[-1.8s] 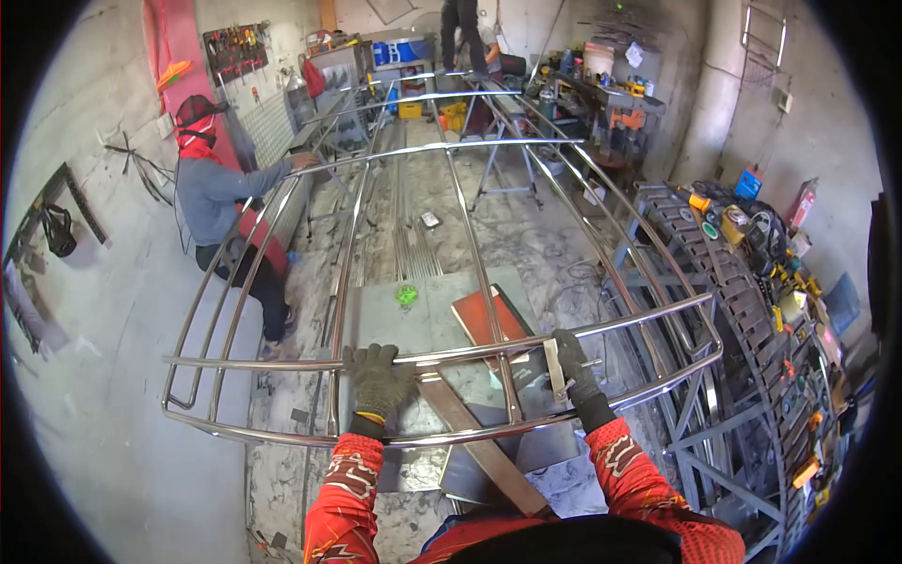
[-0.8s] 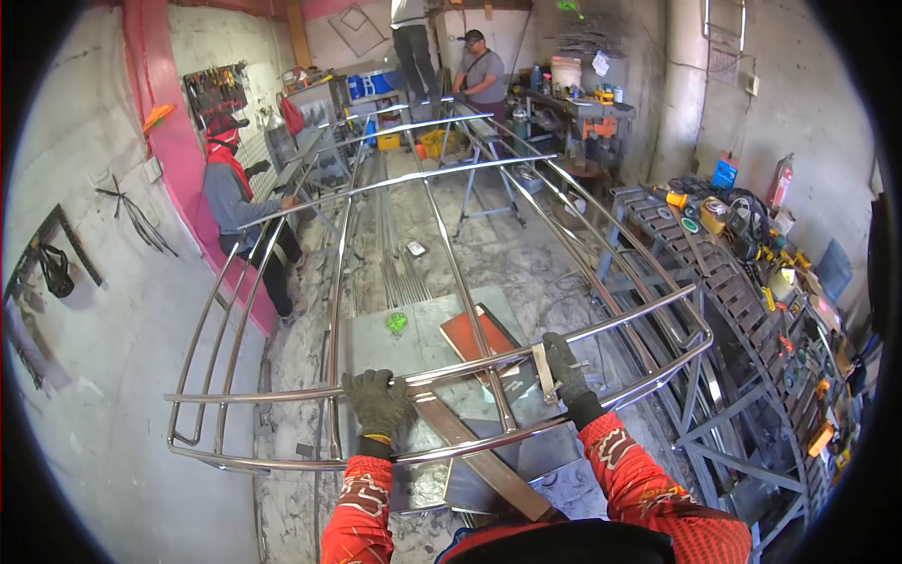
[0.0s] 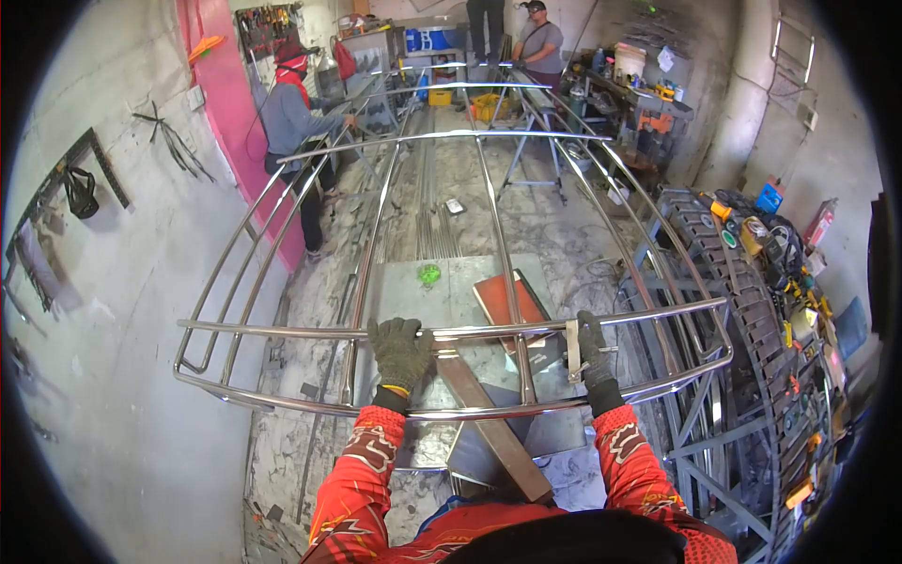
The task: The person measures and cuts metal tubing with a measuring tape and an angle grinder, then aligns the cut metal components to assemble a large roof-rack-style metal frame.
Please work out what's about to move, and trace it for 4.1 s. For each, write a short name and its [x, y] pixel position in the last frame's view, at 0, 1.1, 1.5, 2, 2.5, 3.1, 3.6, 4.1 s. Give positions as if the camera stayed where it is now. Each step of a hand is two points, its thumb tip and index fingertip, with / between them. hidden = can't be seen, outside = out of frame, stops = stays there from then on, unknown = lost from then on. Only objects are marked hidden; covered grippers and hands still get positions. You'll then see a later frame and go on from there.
metal C-clamp: [574, 351] [570, 349] [565, 349] [285, 307] [290, 297] [290, 291] [297, 292] [289, 288]
left hand: [430, 335]/[419, 327] [435, 346]/[417, 320] [309, 339]/[310, 333] [314, 330]/[313, 330] [309, 334]/[311, 324] [312, 351]/[310, 345] [311, 339]/[311, 334] [312, 334]/[311, 334]
right hand: [574, 331]/[571, 319] [581, 327]/[578, 313] [579, 331]/[593, 312] [278, 312]/[290, 283] [288, 305]/[295, 281] [284, 294]/[299, 274] [294, 290]/[306, 274] [285, 289]/[304, 272]

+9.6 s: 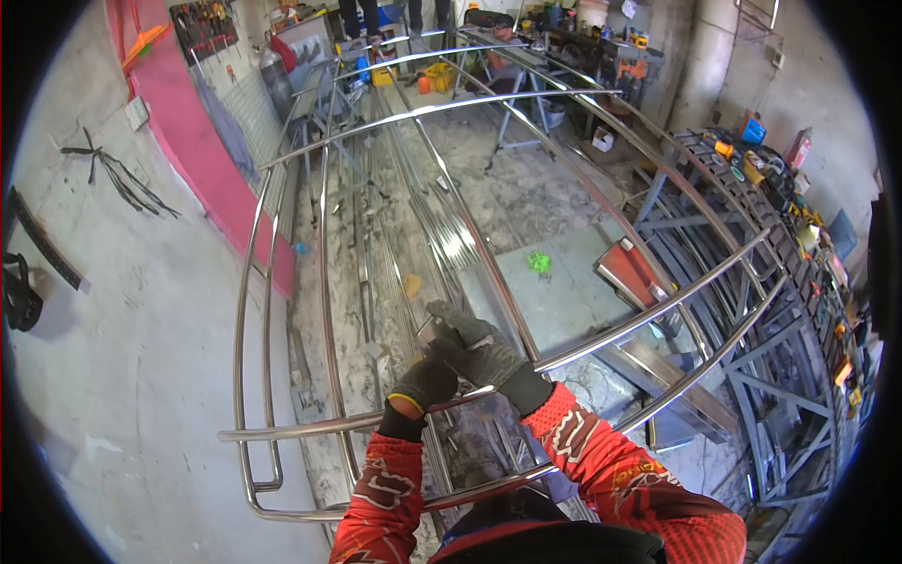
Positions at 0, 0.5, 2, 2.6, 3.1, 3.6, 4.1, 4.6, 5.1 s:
metal C-clamp: [433, 337] [541, 316] [527, 328] stops
left hand: [448, 376]/[448, 363] [456, 352]/[451, 352] [457, 361]/[454, 360] stops
right hand: [435, 345]/[436, 309] [545, 298]/[544, 266] [532, 317]/[526, 284] stops

